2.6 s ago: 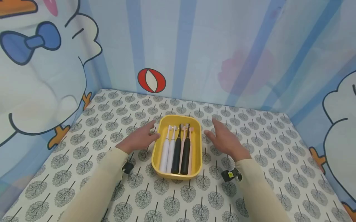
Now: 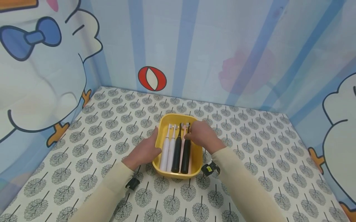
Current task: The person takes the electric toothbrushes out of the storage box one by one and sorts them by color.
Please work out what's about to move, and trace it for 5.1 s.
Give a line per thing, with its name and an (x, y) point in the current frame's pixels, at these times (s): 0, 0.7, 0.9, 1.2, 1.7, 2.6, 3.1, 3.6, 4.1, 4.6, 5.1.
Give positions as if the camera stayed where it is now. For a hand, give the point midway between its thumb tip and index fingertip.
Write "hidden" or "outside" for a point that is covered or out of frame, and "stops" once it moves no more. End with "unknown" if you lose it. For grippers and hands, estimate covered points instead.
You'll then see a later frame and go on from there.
black electric toothbrush: (186, 150) (186, 151) (187, 150) (186, 151) (188, 151) (190, 142) (191, 133) (191, 126) (195, 121) (199, 117) (203, 114)
right hand: (188, 137) (184, 141) (184, 141) (184, 142) (186, 141) (188, 135) (189, 123) (190, 119) (194, 116) (197, 112) (201, 110)

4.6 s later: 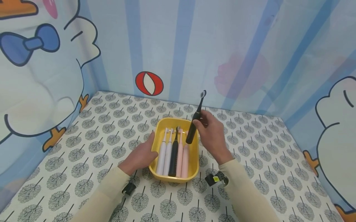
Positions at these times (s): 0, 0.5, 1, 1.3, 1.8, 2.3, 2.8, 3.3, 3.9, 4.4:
black electric toothbrush: (195, 120) (199, 117) (205, 116) (209, 114) (215, 115) (215, 116) (216, 116) (215, 119) (215, 121) (215, 123)
right hand: (193, 116) (197, 114) (203, 112) (207, 110) (212, 111) (213, 111) (214, 111) (213, 114) (212, 117) (212, 118)

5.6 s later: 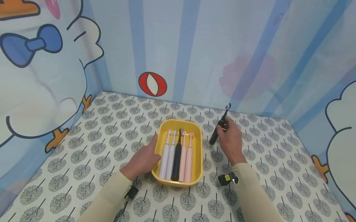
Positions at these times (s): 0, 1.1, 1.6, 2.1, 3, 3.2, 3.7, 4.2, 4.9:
right hand: (216, 121) (216, 122) (219, 122) (222, 123) (209, 122) (205, 122) (196, 123) (189, 124) (185, 135)

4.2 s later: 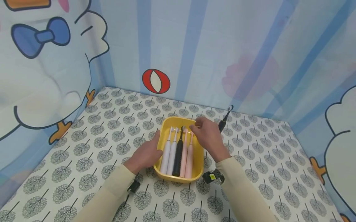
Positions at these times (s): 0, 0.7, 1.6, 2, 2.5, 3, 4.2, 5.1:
right hand: (191, 122) (187, 133) (179, 140) (178, 140) (177, 141) (177, 142) (177, 140) (179, 140)

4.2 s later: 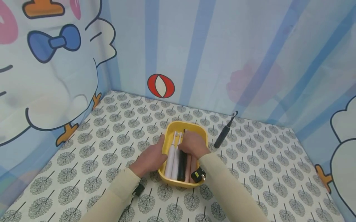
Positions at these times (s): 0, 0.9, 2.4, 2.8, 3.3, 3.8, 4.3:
black electric toothbrush: (182, 157) (184, 154) (194, 138) (198, 134) (209, 132) (219, 129) (228, 131)
right hand: (181, 144) (183, 144) (193, 128) (199, 126) (209, 124) (219, 123) (226, 124)

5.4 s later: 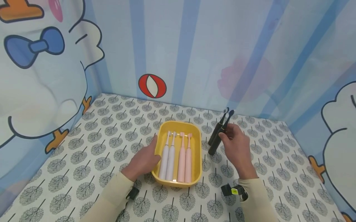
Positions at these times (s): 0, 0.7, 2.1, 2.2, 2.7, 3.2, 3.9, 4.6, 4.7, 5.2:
right hand: (218, 128) (217, 130) (216, 132) (216, 132) (217, 131) (224, 130) (217, 129) (203, 128) (201, 128) (193, 128)

